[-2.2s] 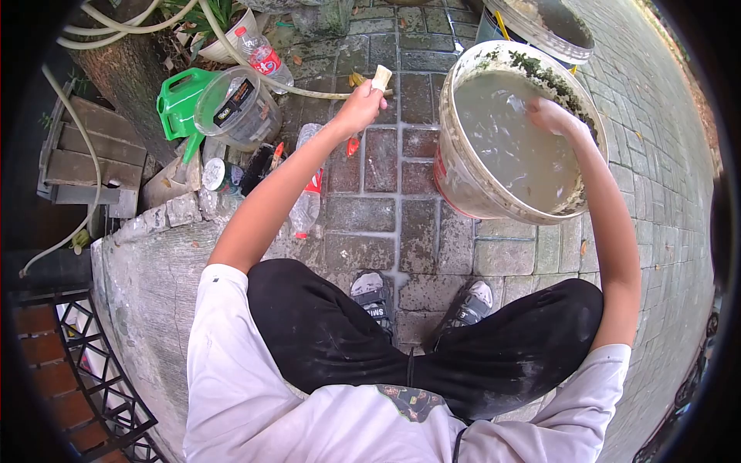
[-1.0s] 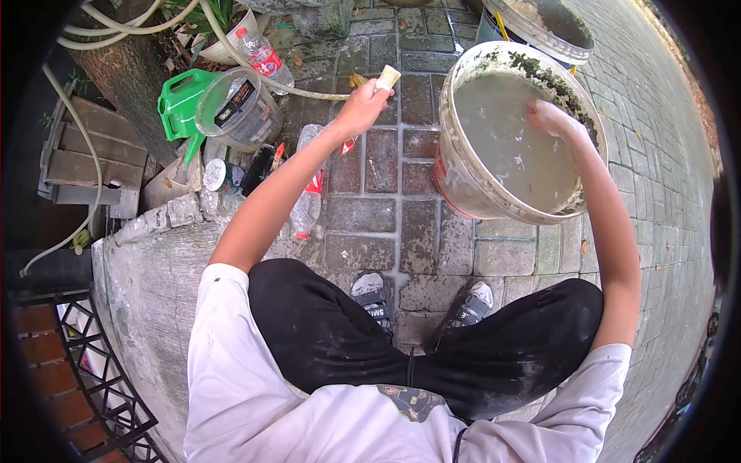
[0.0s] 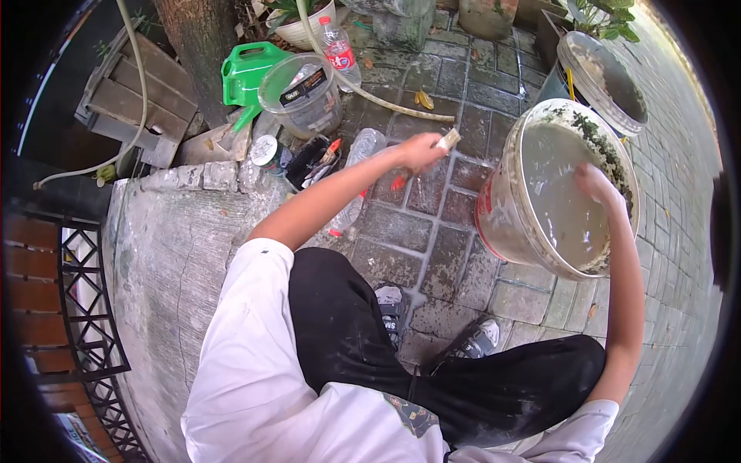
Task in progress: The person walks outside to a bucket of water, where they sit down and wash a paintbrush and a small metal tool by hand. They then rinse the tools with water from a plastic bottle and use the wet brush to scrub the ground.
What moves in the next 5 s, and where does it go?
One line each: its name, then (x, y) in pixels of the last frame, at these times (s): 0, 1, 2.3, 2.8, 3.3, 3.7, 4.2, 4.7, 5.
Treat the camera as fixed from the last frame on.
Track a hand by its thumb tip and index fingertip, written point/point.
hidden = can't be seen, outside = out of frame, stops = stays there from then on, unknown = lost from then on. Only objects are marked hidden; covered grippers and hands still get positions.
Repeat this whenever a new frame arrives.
paintbrush with orange-tipped handle: (428, 156) (422, 194) stops
small clear unlabeled plastic bottle: (301, 81) (301, 81) (275, 91) (327, 53) (414, 130) (426, 158) (441, 174) (447, 182) (445, 190)
left hand: (446, 153)/(444, 153) (354, 105)/(356, 95) (269, 72)/(262, 71) (315, 25)/(310, 15) (419, 113)/(406, 98) (440, 132)/(426, 127) (455, 146)/(433, 144) (453, 160)/(428, 161) (426, 132)/(406, 126)
right hand: (577, 174)/(578, 173) (580, 177)/(578, 175) (580, 156)/(582, 155) (452, 80)/(460, 53) (400, 147)/(422, 127) (411, 170)/(431, 153) (428, 184)/(449, 172) (434, 192)/(453, 181) (435, 201)/(450, 190)

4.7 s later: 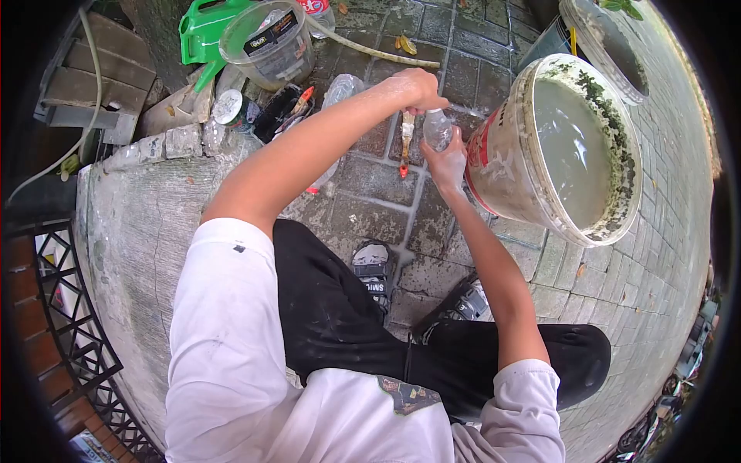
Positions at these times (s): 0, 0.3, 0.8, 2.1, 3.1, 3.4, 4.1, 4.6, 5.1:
small clear unlabeled plastic bottle: (438, 131) (434, 139) (426, 142) (430, 137) (426, 138) (426, 138) (426, 139) (435, 109) (434, 97)
white bottle cap: hidden hidden hidden hidden hidden hidden hidden (381, 67) (445, 53)
left hand: (448, 107)/(418, 107) (415, 76)/(391, 70) (387, 79)/(376, 67) (374, 82)/(363, 65) (367, 90)/(350, 79) (264, 259)/(261, 244) (310, 290)/(305, 280) (386, 74)/(380, 60) (448, 63)/(442, 45)
right hand: (425, 142)/(445, 130) (424, 152)/(441, 140) (421, 157)/(438, 145) (424, 151)/(440, 140) (424, 155)/(439, 143) (424, 156)/(440, 142) (424, 158)/(440, 144) (423, 121)/(443, 111) (424, 110)/(444, 95)

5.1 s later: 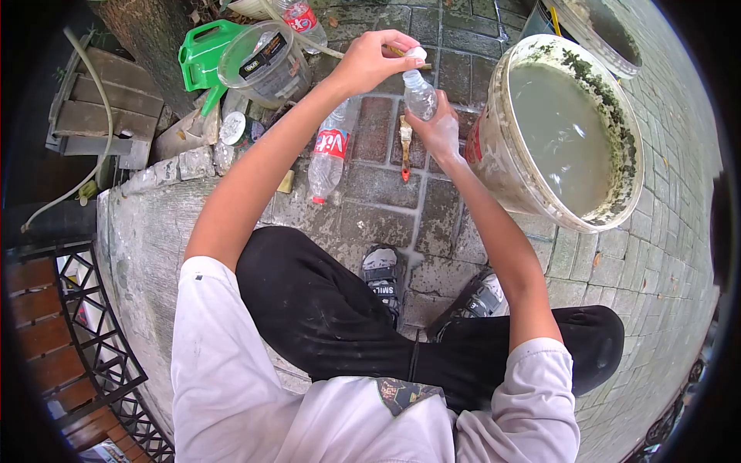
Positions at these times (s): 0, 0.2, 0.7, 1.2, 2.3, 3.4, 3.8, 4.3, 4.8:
paintbrush with orange-tipped handle: (405, 147) (405, 147) (405, 147) (405, 147) (407, 146) (424, 133) (419, 131) (421, 153) (420, 141)
small clear unlabeled plastic bottle: (420, 98) (417, 90) (423, 77) (410, 67) (229, 28) (272, 38) stops
white bottle cap: (417, 54) (415, 59) (412, 48) (407, 27) (200, 16) hidden hidden hidden hidden
left hand: (420, 64)/(414, 47) (421, 68)/(417, 51) (413, 57)/(417, 39) (412, 29)/(420, 7) (211, 10)/(192, 15) (236, 76)/(234, 68) (232, 80)/(236, 70) (229, 76)/(227, 65) (380, 270)/(405, 228)
right hand: (410, 113)/(429, 96) (404, 103)/(423, 86) (405, 89)/(425, 73) (385, 83)/(397, 61) (403, 169)/(417, 155) (425, 142)/(431, 139) (420, 137)/(425, 132) (422, 167)/(425, 162) (424, 153)/(425, 145)

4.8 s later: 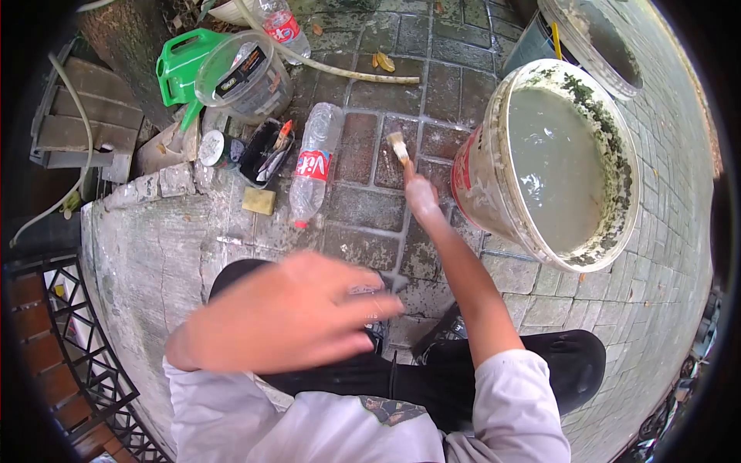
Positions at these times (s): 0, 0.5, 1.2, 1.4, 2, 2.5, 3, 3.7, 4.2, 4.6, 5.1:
paintbrush with orange-tipped handle: (405, 161) (404, 155) (405, 155) (392, 165) (401, 150) (404, 165) (404, 155) (402, 162) (402, 142) stops
left hand: (364, 345)/(390, 302) (382, 348)/(406, 309) (383, 353)/(409, 309) (381, 352)/(406, 311) (379, 364)/(405, 321) (377, 359)/(405, 316) (372, 352)/(401, 309) (372, 355)/(404, 315) (381, 343)/(407, 307) (378, 335)/(404, 308) (371, 330)/(397, 305)
right hand: (409, 176)/(411, 167) (401, 167)/(406, 162) (409, 171)/(410, 161) (398, 176)/(401, 172) (403, 150)/(405, 155) (408, 187)/(406, 169) (405, 177)/(404, 157) (402, 180)/(402, 159) (401, 162)/(402, 141) stops

